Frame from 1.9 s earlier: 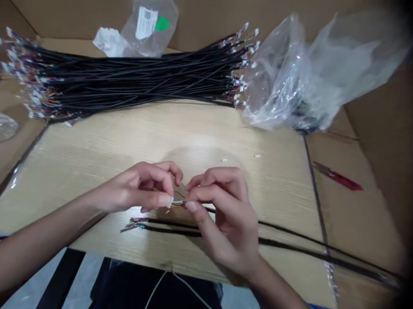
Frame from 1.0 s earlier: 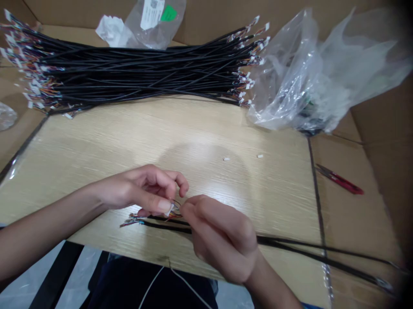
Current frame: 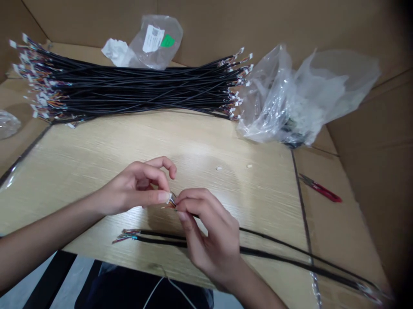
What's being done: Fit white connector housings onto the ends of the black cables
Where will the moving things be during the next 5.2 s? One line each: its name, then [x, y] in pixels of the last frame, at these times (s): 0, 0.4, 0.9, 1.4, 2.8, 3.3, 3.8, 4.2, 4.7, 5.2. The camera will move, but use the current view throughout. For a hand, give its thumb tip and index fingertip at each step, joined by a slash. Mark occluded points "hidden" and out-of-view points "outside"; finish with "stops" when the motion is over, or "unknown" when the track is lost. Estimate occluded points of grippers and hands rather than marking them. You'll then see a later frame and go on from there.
black cable with coloured wire ends: [274, 241] [280, 246] [278, 249] [273, 244] [266, 250] [269, 249] [271, 248] [273, 251] [272, 249] [267, 247]
small white connector housing: [169, 198] [170, 202] [170, 207] [171, 207] [170, 204] [171, 208] [172, 205] [173, 208] stops
left hand: [170, 197]/[164, 203] [173, 202]/[163, 207] [171, 207]/[163, 210] [172, 206]/[161, 212] [172, 204]/[166, 210] [173, 208]/[167, 215] [175, 205]/[168, 212] [176, 209]/[167, 215] [178, 210]/[166, 215] [177, 208]/[164, 215]
right hand: [183, 212]/[175, 215] [182, 217]/[171, 221] [185, 215]/[177, 219] [182, 219]/[172, 205] [177, 218]/[176, 223] [181, 222]/[179, 231] [183, 217]/[177, 224] [186, 217]/[177, 223] [188, 217]/[170, 218] [179, 221]/[170, 206]

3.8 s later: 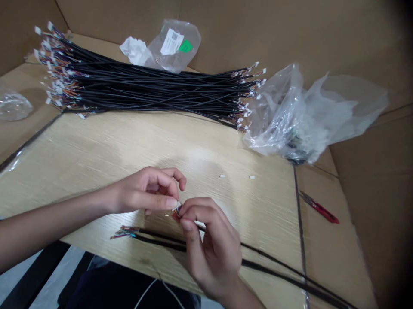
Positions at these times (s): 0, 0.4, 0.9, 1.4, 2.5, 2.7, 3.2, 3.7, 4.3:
left hand: [181, 207]/[172, 212] [181, 210]/[170, 216] [183, 212]/[169, 216] [182, 210]/[167, 215] [184, 214]/[174, 218] [185, 222]/[170, 222] [183, 220]/[170, 225] [182, 218]/[168, 221] [184, 219]/[167, 223]
right hand: [186, 220]/[182, 226] [189, 220]/[182, 225] [191, 220]/[175, 219] [181, 223]/[175, 207] [189, 214]/[178, 212] [188, 216]/[177, 211] [189, 220]/[177, 213] [186, 215]/[178, 217] [184, 215]/[177, 219]

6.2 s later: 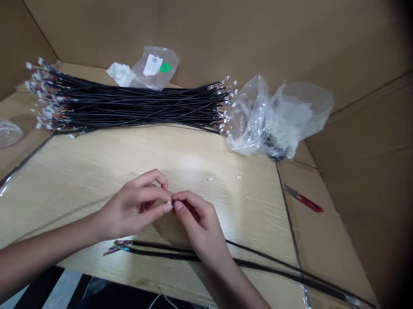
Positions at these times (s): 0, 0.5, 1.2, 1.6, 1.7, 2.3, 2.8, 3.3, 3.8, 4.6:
black cable with coloured wire ends: [268, 257] [293, 271] [279, 259] [277, 251] [275, 249] [273, 248] [272, 248] [269, 245] [268, 245] [267, 241]
small white connector housing: [170, 203] [166, 197] [166, 199] [165, 202] [165, 203] [164, 210] stops
left hand: [167, 203]/[168, 209] [168, 196]/[166, 204] [168, 195]/[161, 209] [169, 198]/[153, 211] [169, 199]/[152, 211] [166, 204]/[154, 217] [166, 203]/[151, 215] [168, 204]/[148, 214] [169, 204]/[149, 215] [171, 205]/[150, 216]
right hand: [173, 201]/[169, 207] [185, 190]/[180, 203] [175, 200]/[179, 213] [175, 212]/[176, 224] [173, 213]/[174, 226] [176, 210]/[174, 221] [179, 222]/[168, 225] [182, 225]/[167, 227] [179, 224]/[166, 228] [178, 225]/[164, 226]

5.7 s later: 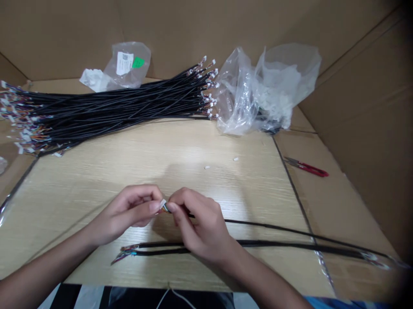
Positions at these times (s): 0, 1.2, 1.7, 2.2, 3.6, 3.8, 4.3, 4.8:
black cable with coloured wire ends: [271, 226] [283, 235] [282, 232] [279, 228] [279, 229] [277, 228] [276, 224] [274, 224]
small white connector housing: [162, 204] [159, 214] [159, 226] [157, 222] [162, 208] stops
left hand: [163, 205]/[155, 216] [169, 213]/[161, 216] [167, 209]/[159, 215] [164, 203]/[166, 198] [164, 209]/[162, 217] [161, 207]/[159, 216] stops
right hand: [172, 205]/[171, 217] [169, 209]/[175, 220] [167, 223]/[172, 227] [165, 218]/[164, 225] [169, 204]/[171, 214] [170, 209]/[171, 217] [170, 214]/[172, 223] [171, 214]/[173, 224]

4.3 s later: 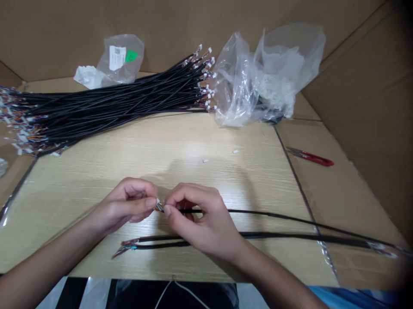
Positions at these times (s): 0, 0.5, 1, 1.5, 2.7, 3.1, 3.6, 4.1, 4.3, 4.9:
left hand: [158, 200]/[154, 211] [158, 200]/[153, 211] [159, 200]/[150, 213] [161, 201]/[152, 213] [157, 197]/[151, 209] [159, 196]/[152, 209] [163, 194]/[153, 208] [162, 195]/[152, 209] [164, 199]/[152, 210] [166, 202]/[153, 209]
right hand: [166, 208]/[168, 216] [166, 208]/[169, 218] [165, 206]/[166, 216] [166, 206]/[166, 216] [170, 199]/[172, 210] stops

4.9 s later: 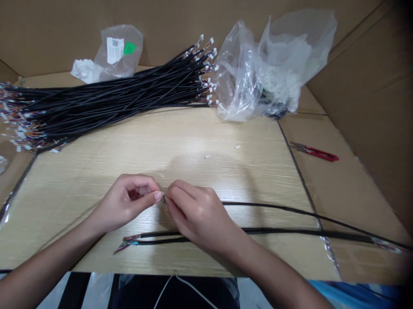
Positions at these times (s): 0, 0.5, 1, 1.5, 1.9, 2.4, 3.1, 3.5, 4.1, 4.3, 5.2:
black cable with coloured wire ends: [276, 206] [297, 218] [336, 178] outside [102, 79] [73, 70] hidden hidden hidden hidden hidden
small white connector housing: [162, 196] [148, 174] [137, 137] [20, 85] hidden hidden hidden hidden hidden hidden hidden
black cable with coloured wire ends: [259, 230] [259, 230] [259, 230] [259, 230] [259, 230] [259, 230] [259, 230] [259, 230] [259, 230] [259, 230] [280, 209]
small white connector housing: [207, 156] [207, 156] [207, 156] [207, 156] [207, 156] [207, 156] [205, 158] [160, 177] [146, 183] [140, 172] [138, 169]
left hand: [168, 198]/[154, 206] [150, 172]/[146, 182] [111, 150]/[118, 160] [133, 158]/[139, 170] [134, 159]/[141, 169] [129, 160]/[137, 167] [146, 161]/[148, 164] [157, 171]/[161, 167] [153, 183]/[156, 171] [148, 173]/[154, 163] [143, 171]/[145, 160]
right hand: [170, 197]/[169, 207] [176, 186]/[173, 186] [212, 149]/[209, 157] [81, 57]/[89, 62] [67, 88]/[61, 78] [153, 158]/[146, 155] [209, 157]/[203, 158] [168, 179]/[165, 182] [150, 183]/[148, 180] [147, 199]/[145, 190] [175, 174]/[176, 178]

